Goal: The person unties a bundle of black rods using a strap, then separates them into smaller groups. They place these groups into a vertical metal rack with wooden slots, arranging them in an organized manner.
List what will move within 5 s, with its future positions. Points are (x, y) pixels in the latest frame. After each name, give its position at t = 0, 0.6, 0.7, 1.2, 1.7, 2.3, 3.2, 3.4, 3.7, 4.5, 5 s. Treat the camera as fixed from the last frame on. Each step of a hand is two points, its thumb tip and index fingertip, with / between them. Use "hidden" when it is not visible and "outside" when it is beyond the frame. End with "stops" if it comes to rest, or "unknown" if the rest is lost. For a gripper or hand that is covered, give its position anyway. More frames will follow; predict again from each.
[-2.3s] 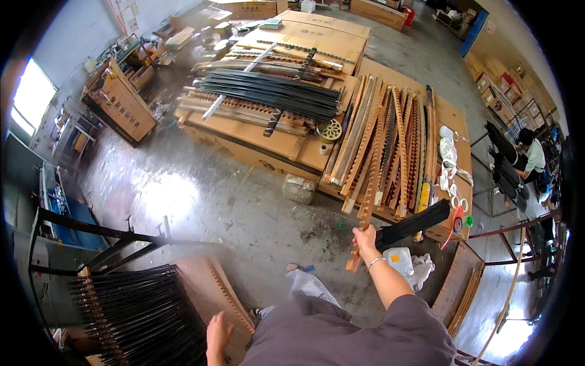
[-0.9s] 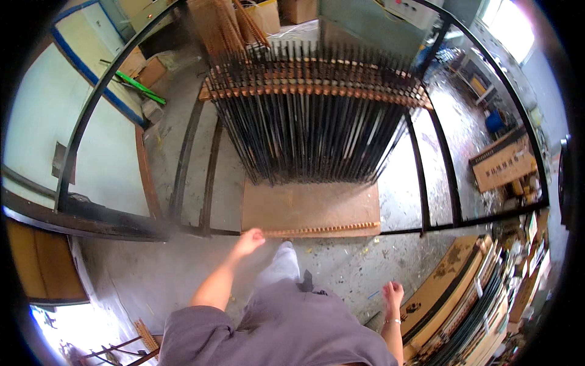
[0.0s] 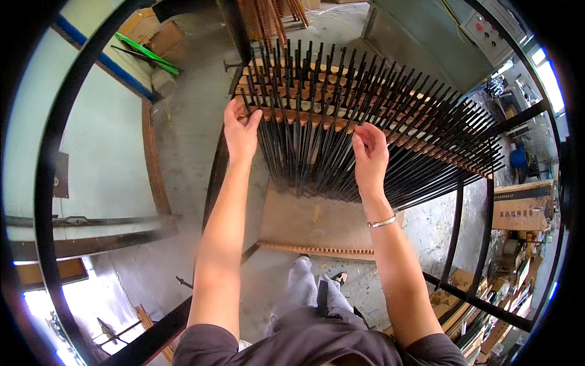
bundle of black rods: (302, 142) (308, 139) (306, 139) (299, 137) (298, 133) (291, 142) (294, 223) (301, 237) (323, 247) (343, 261) (380, 221)
left hand: (257, 112)/(233, 102) (258, 107)/(235, 96) (259, 108)/(237, 96) (273, 110)/(260, 104) (283, 113)/(274, 114) (285, 134)/(285, 124) (300, 233)/(304, 220) (311, 241)/(314, 229) (326, 253)/(329, 242) (356, 253)/(356, 244) (383, 223)/(383, 208)
right hand: (356, 138)/(363, 127) (363, 128)/(371, 122) (360, 127)/(370, 120) (337, 124)/(352, 116) (318, 119)/(329, 113) (291, 133)/(298, 123) (285, 233)/(285, 218) (293, 257)/(292, 232) (338, 290)/(316, 238) (344, 265)/(348, 254) (369, 222)/(378, 215)

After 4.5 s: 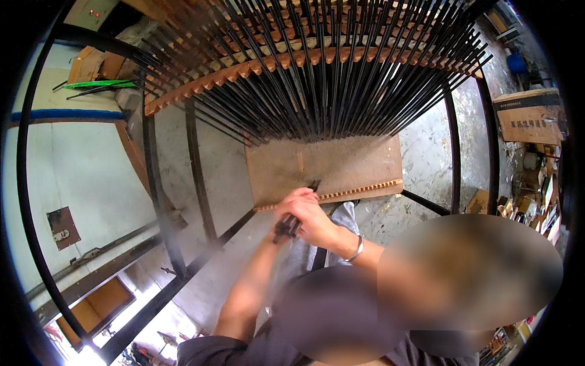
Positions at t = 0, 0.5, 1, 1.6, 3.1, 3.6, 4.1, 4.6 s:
bundle of black rods: (292, 218) (325, 161) (289, 106) (277, 92) (303, 179) (380, 181) (383, 114) (351, 84)
left hand: (306, 205)/(310, 194) (329, 163)/(326, 143) (307, 109)/(289, 103) (291, 92)/(267, 91) (307, 167)/(314, 158) (371, 176)/(374, 166) (383, 119)/(377, 110) (366, 91)/(344, 83)
right hand: (285, 225)/(279, 214) (304, 168)/(312, 157) (329, 116)/(339, 92) (345, 57)/(356, 40) (295, 176)/(298, 162) (369, 181)/(383, 157) (377, 132)/(386, 98) (433, 76)/(440, 61)

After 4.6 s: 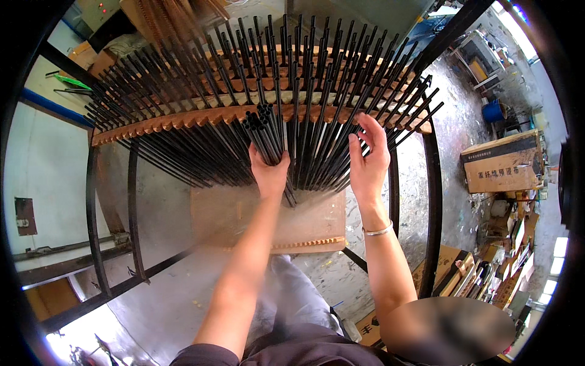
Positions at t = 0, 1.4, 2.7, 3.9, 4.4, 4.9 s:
bundle of black rods: (269, 143) (276, 134) (369, 207) (366, 134) (371, 143) (351, 232)
left hand: (283, 151)/(263, 141) (296, 151)/(277, 136) (360, 217)/(360, 198) (370, 161)/(352, 140) (372, 166)/(362, 148) (347, 226)/(348, 211)
right hand: (354, 136)/(366, 117) (294, 125)/(300, 105) (345, 214)/(361, 195) (387, 122)/(402, 113) (391, 135)/(385, 131) (363, 221)/(362, 209)

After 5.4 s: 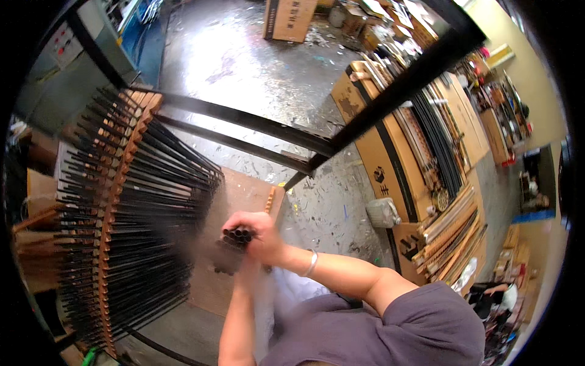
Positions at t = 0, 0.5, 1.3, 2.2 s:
bundle of black rods: (235, 247) (415, 246) (461, 168) (445, 144)
left hand: (250, 236)/(245, 224) (396, 252)/(401, 236) (487, 213)/(487, 212) (467, 174)/(465, 175)
right hand: (231, 234)/(229, 233) (430, 237)/(423, 235) (493, 226)/(490, 221) (472, 199)/(468, 184)

